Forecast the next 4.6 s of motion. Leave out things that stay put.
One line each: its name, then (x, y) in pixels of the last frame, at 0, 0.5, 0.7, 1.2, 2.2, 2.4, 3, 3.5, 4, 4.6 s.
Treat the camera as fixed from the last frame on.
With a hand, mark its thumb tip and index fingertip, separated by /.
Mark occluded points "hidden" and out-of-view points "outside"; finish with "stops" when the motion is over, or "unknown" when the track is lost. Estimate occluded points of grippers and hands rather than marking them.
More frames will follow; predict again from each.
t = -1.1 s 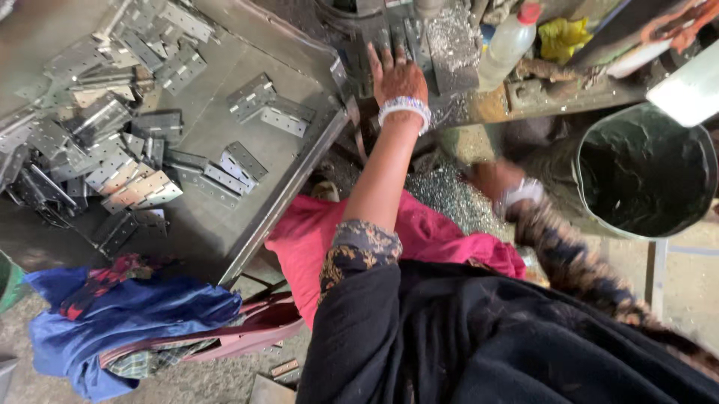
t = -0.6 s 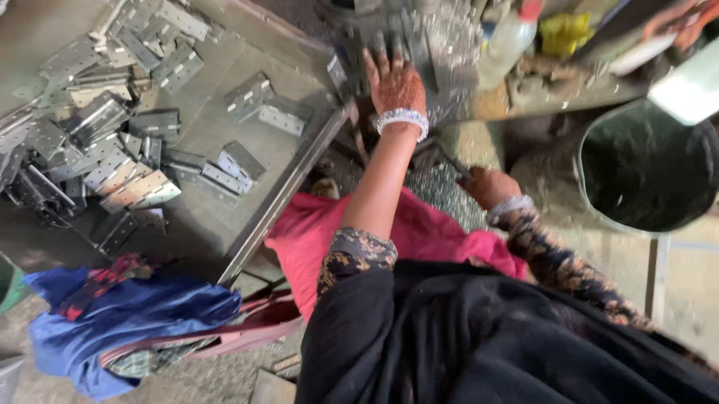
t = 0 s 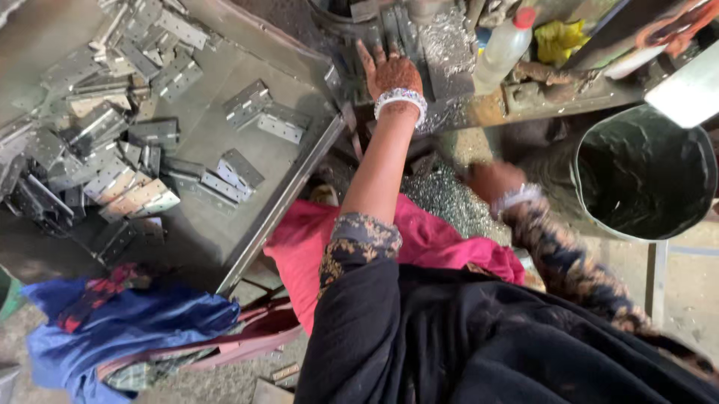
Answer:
dark metal lever handle: (452, 166) (446, 152) (447, 153) (445, 152) (451, 169) (449, 164) (452, 162) (453, 168) (450, 168) (453, 156)
steel hinge with holes: (389, 45) (390, 38) (381, 31) (404, 52) (395, 78) (395, 76) (394, 62) (395, 63) (391, 66) (390, 37)
left hand: (403, 77)/(400, 76) (419, 109)/(400, 79) (401, 55)/(391, 42) (422, 92)/(430, 70) (417, 105)/(409, 92) (414, 106)/(407, 95) (408, 96)/(406, 92) (408, 100)/(407, 92) (405, 98)/(405, 78) (408, 74)/(405, 67)
right hand: (453, 185)/(473, 187) (448, 169)/(471, 163) (445, 172)/(468, 164) (446, 171)/(470, 163) (450, 182)/(470, 181) (452, 181)/(468, 182) (455, 182)/(471, 180) (452, 179)/(467, 181) (449, 181)/(467, 181) (456, 177)/(474, 179)

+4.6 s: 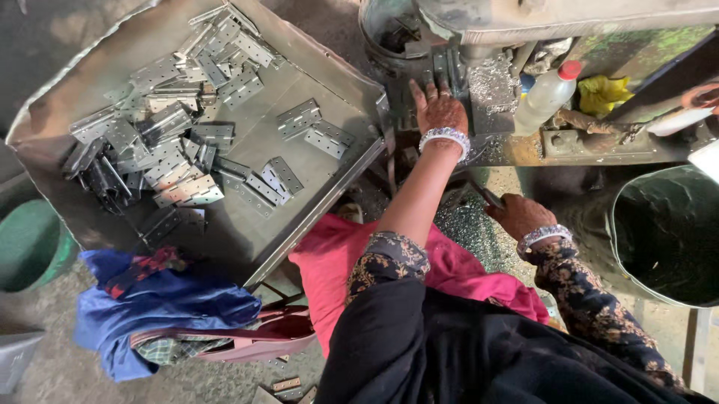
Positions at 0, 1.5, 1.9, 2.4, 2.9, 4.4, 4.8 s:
dark metal lever handle: (485, 193) (487, 176) (488, 208) (480, 193) (486, 197) (485, 206) (484, 204)
steel hinge with holes: (329, 139) (344, 147) (368, 156) (436, 126) (438, 113) (437, 114) (436, 98)
left hand: (452, 111)/(449, 104) (341, 135)/(311, 124) (350, 172)/(357, 153) (461, 140)/(448, 131) (459, 131)/(445, 118) (452, 134)/(449, 116) (450, 113)/(445, 99)
right hand: (487, 214)/(505, 219) (501, 173)/(525, 156) (480, 224)/(498, 208) (479, 210)/(501, 209) (483, 212)/(503, 214) (480, 217)/(499, 220) (480, 216)/(497, 216)

